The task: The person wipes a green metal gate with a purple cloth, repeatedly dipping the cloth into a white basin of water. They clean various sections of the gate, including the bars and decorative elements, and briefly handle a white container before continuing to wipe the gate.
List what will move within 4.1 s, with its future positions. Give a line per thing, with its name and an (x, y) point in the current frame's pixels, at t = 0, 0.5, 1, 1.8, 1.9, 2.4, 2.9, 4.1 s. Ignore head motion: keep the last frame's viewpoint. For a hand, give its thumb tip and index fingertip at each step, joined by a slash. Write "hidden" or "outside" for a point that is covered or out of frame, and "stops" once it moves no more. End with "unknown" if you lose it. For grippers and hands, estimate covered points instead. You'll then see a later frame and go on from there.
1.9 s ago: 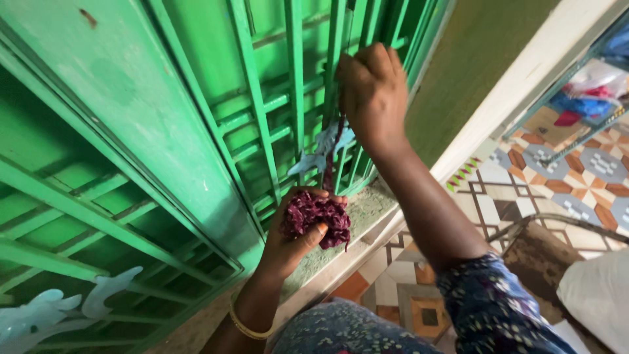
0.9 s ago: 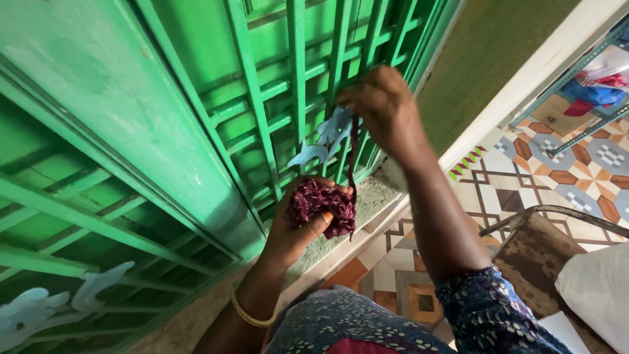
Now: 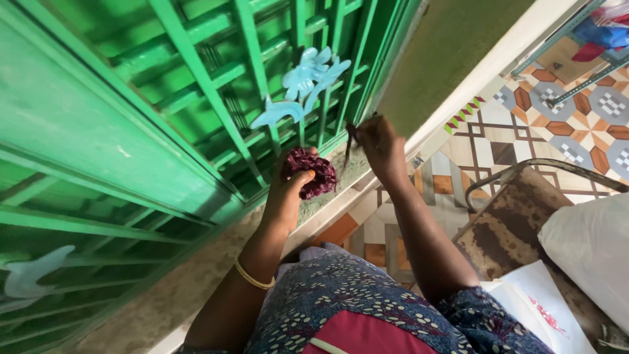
purple cloth: (311, 173) (293, 173) (291, 176) (297, 179) (297, 178) (283, 183) (276, 186) (288, 190)
left hand: (308, 173)/(306, 151) (292, 172)/(291, 155) (288, 173)/(286, 158) (294, 176)/(296, 163) (295, 177)/(298, 163) (282, 184)/(284, 172) (275, 184)/(275, 172) (285, 186)/(288, 173)
right hand: (357, 132)/(362, 127) (323, 98)/(317, 86) (333, 105)/(328, 99) (332, 107)/(331, 102) (333, 109)/(332, 107) (294, 127)/(298, 123) (293, 135)/(290, 123) (311, 152)/(314, 120)

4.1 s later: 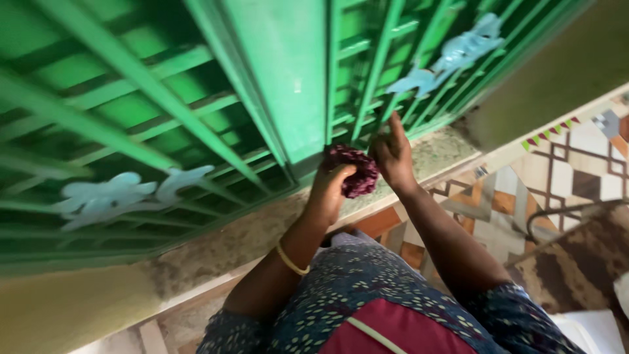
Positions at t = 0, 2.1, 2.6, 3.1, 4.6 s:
purple cloth: (353, 170) hidden (482, 59) outside hidden
left hand: (352, 165)/(356, 153) (325, 122)/(315, 119) (293, 78)/(264, 77) (326, 99)/(310, 94) (289, 77)/(302, 68)
right hand: (381, 136)/(392, 103) outside (462, 64)/(493, 52) outside unknown

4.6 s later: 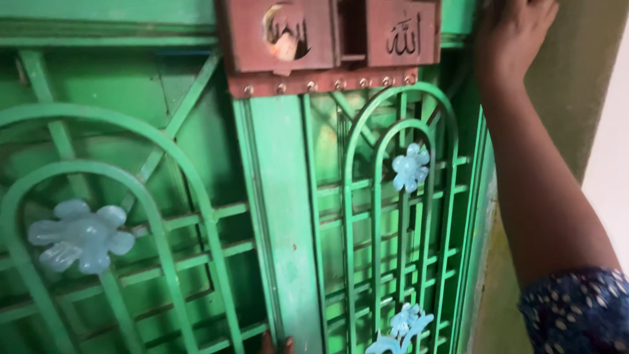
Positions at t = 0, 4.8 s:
left hand: (273, 313)/(285, 304) (208, 305)/(184, 308)

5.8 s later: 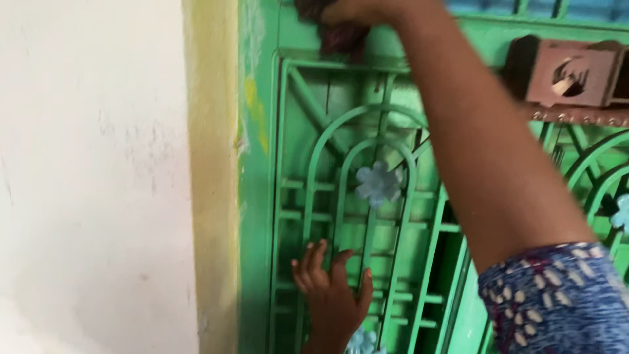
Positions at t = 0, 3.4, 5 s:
left hand: (366, 269)/(346, 250) (431, 237)/(423, 207) (377, 274)/(365, 255)

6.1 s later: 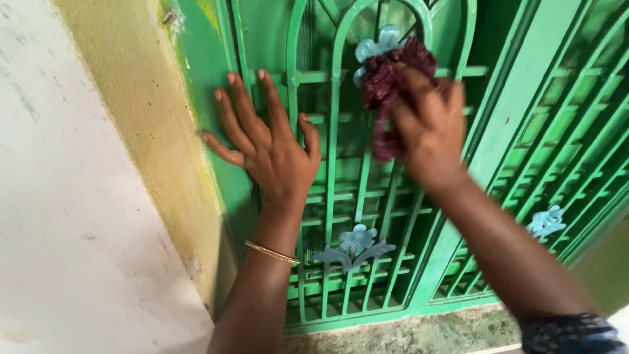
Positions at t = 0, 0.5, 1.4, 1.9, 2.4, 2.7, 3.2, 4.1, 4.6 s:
purple cloth: (393, 87) (414, 181) (384, 203) (360, 240) (316, 236) (334, 244) (278, 209) (395, 248) (363, 260)
left hand: (298, 115)/(259, 76) (312, 119)/(285, 86) (323, 122)/(312, 100) (332, 208)/(317, 178) (262, 246)/(266, 202) (270, 246)/(267, 215) (261, 255)/(253, 229) (305, 282)/(303, 264) outside
right hand: (392, 116)/(391, 91) (413, 195)/(414, 177) (377, 214)/(381, 198) (352, 250)/(356, 235) (292, 252)/(286, 244) (331, 252)/(330, 245) (279, 230)/(280, 213) (396, 253)/(412, 239) (352, 274)/(352, 258)

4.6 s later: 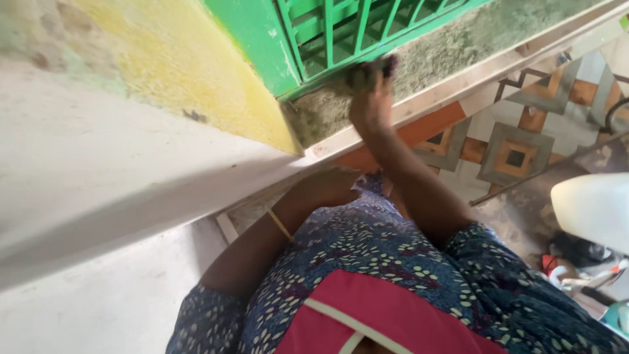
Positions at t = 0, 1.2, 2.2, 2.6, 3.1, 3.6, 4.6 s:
purple cloth: (371, 72) (527, 185) outside outside outside (624, 261) (620, 260)
left hand: (361, 196)/(361, 185) (511, 203)/(527, 166) outside outside outside outside outside
right hand: (362, 92)/(357, 74) (545, 191)/(540, 181) outside outside outside (599, 236)/(603, 234) (625, 233)/(613, 228)

